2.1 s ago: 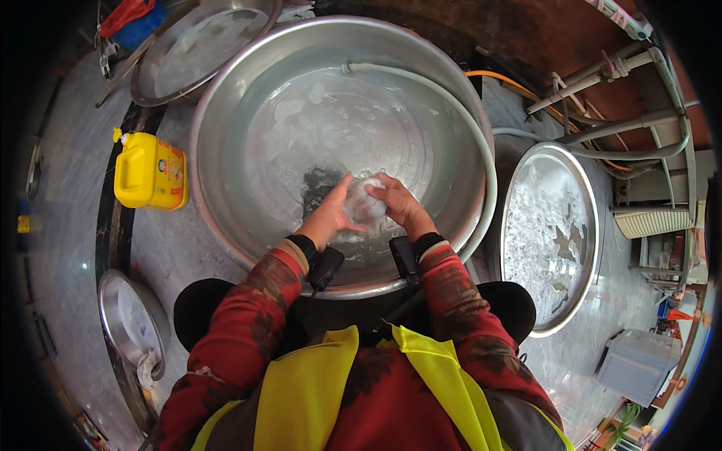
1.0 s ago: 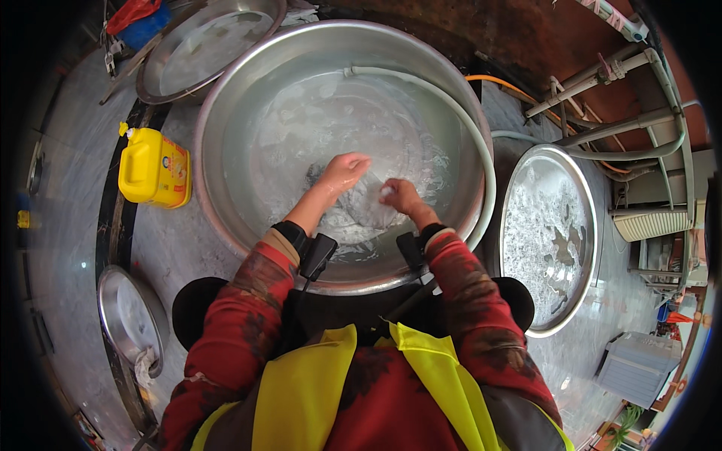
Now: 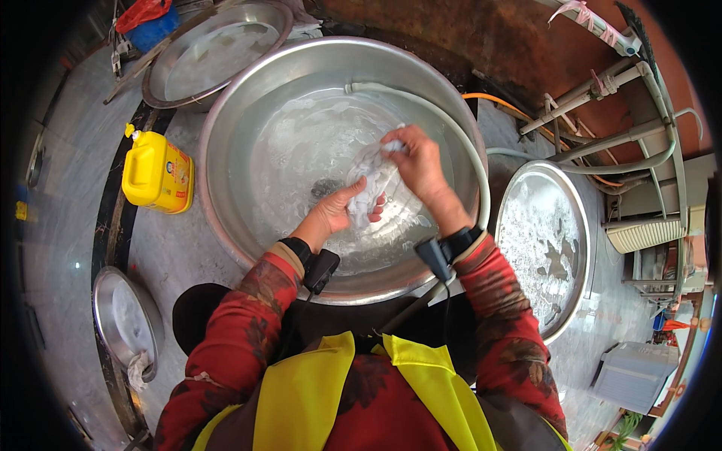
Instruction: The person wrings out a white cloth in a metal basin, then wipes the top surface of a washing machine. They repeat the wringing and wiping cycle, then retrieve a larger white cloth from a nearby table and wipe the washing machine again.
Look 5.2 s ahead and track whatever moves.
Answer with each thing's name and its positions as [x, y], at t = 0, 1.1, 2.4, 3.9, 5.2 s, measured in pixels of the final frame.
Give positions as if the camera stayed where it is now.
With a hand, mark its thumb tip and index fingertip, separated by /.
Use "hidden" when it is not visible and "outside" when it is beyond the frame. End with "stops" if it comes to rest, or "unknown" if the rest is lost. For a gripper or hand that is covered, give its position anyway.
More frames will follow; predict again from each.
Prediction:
small white cloth: [370, 186] [379, 205] [354, 209] [346, 228] [342, 215]
white cloth with scalloped edges: [376, 178] [384, 193] [359, 194] [346, 228] [342, 215]
left hand: [365, 176]/[380, 184] [403, 188]/[404, 202] [368, 208]/[375, 221] [365, 238]/[357, 240] [361, 226]/[354, 229]
right hand: [387, 156]/[386, 142] [400, 151]/[370, 153] [359, 142]/[350, 169] [327, 179]/[340, 213] [333, 185]/[327, 184]

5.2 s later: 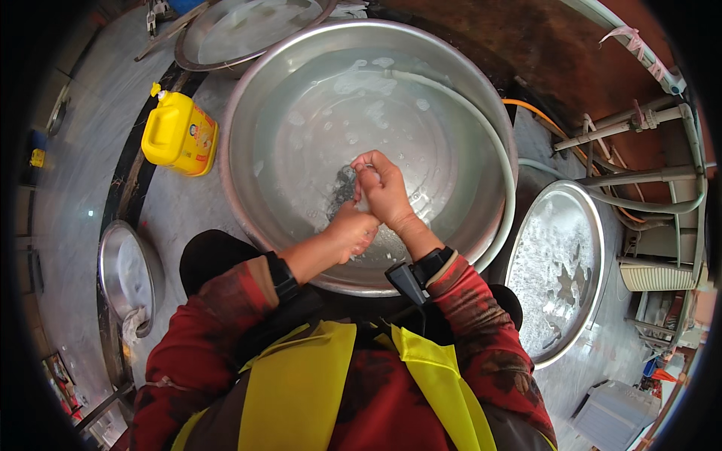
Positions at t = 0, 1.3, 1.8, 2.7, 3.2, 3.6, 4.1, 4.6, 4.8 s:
left hand: [379, 217]/[372, 219] [386, 223]/[371, 229] [347, 251]/[341, 251] [333, 29]/outside unknown
right hand: [357, 171]/[351, 168] [328, 170]/[341, 197] [300, 207]/[307, 220] [685, 113]/[669, 126] unknown

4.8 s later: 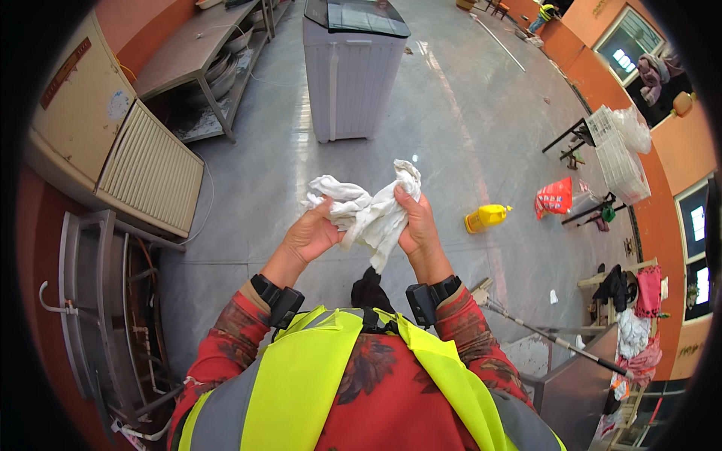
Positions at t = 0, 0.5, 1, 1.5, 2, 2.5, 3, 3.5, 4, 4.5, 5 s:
small white cloth: [336, 198] [322, 115] [329, 12] [334, 33] [332, 19] [356, 26] [332, 25] [315, 31] [332, 25] [346, 21] [359, 37]
white cloth with scalloped edges: [387, 214] [410, 126] [397, 10] [378, 41] [383, 31] [370, 15] [380, 30] [372, 39] [369, 15] [373, 16] [339, 3]
left hand: [328, 198]/[345, 190] [326, 119]/[326, 113] [329, 10]/[322, 5] [345, 34]/[342, 28] [341, 21]/[333, 15] [361, 34]/[365, 26] [343, 32]/[339, 23] [325, 40]/[320, 30] unknown
right hand: [396, 188]/[397, 181] [411, 107]/[413, 105] [388, 15]/[398, 8] [366, 42]/[359, 34] [377, 37]/[369, 28] [360, 15]/[357, 11] [374, 34]/[364, 26] [372, 46]/[358, 39] [361, 15]/[356, 10] [369, 19]/[359, 14] [334, 4]/[326, 0]

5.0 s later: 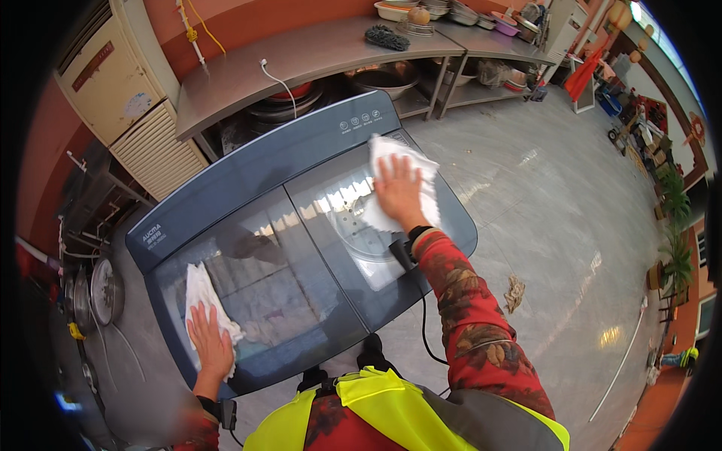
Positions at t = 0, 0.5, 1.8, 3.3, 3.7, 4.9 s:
small white cloth: [209, 313] [196, 292] [193, 269] [168, 289] [208, 226] [197, 357]
white cloth with scalloped edges: [400, 184] [389, 161] [245, 189] [375, 164] [430, 212] [246, 346]
left hand: [224, 336]/[212, 309] [211, 305]/[197, 282] [212, 279]/[196, 259] [186, 300]/[169, 280] [229, 247]/[219, 222] [224, 378]/[209, 360]
right hand: [377, 180]/[382, 158] [368, 163]/[368, 140] [234, 208]/[218, 186] [357, 164]/[365, 142] [416, 209]/[423, 186] [234, 372]/[211, 351]

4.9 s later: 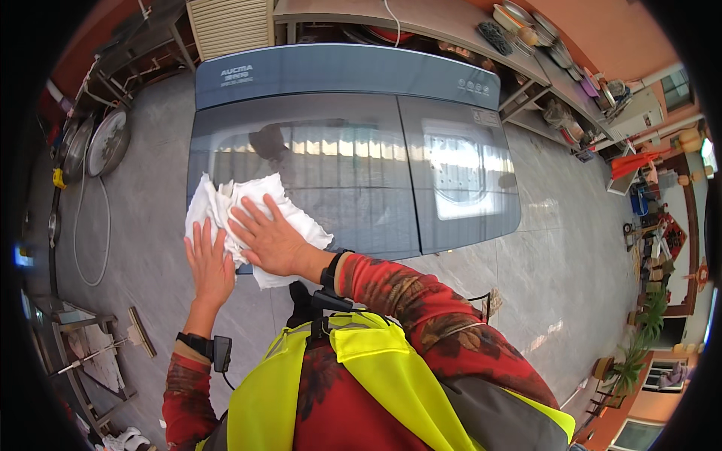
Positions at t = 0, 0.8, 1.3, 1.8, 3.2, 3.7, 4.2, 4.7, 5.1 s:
small white cloth: [210, 220] [325, 206] [323, 199] [323, 193] [324, 194] [304, 179] [314, 116] [377, 85] [327, 77]
white cloth with scalloped edges: [276, 225] [459, 197] [472, 191] [454, 212] [447, 211] [392, 210] [478, 125] [463, 97] [423, 84]
left hand: [229, 254]/[224, 228] [334, 240]/[339, 209] [334, 234]/[338, 202] [334, 224]/[337, 193] [336, 227]/[338, 194] [316, 212]/[317, 183] [324, 145]/[327, 117] [389, 112]/[394, 85] [348, 89]/[344, 61]
right hand: [247, 250]/[234, 217] [441, 201]/[446, 176] [453, 196]/[455, 174] [440, 211]/[437, 193] [437, 214]/[430, 200] [364, 233]/[351, 206] [462, 116]/[470, 101] [443, 86]/[459, 69] [396, 88]/[403, 61]

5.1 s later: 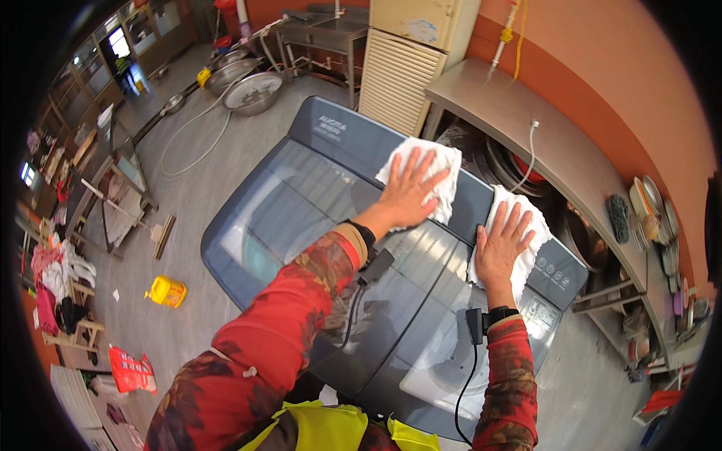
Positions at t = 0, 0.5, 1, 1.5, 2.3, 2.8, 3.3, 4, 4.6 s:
small white cloth: [422, 178] [345, 141] [263, 194] [249, 266] [382, 332] [314, 270] [279, 245] [278, 211] [202, 193]
white cloth with scalloped edges: [510, 239] [398, 167] [314, 190] [307, 292] [500, 365] [379, 308] [328, 250] [323, 191] [273, 166]
left hand: [435, 203]/[447, 172] [359, 163]/[363, 134] [268, 203]/[275, 179] [265, 307]/[262, 280] [386, 376]/[400, 342] [329, 301]/[332, 271] [290, 266]/[294, 240] [269, 241]/[280, 222] [200, 176]/[210, 175]
right hand: [481, 228]/[503, 203] [367, 165]/[377, 138] [281, 195]/[291, 169] [267, 304]/[270, 269] [482, 358]/[505, 339] [354, 317]/[365, 284] [305, 258]/[307, 226] [306, 195]/[311, 170] [276, 138]/[271, 148]

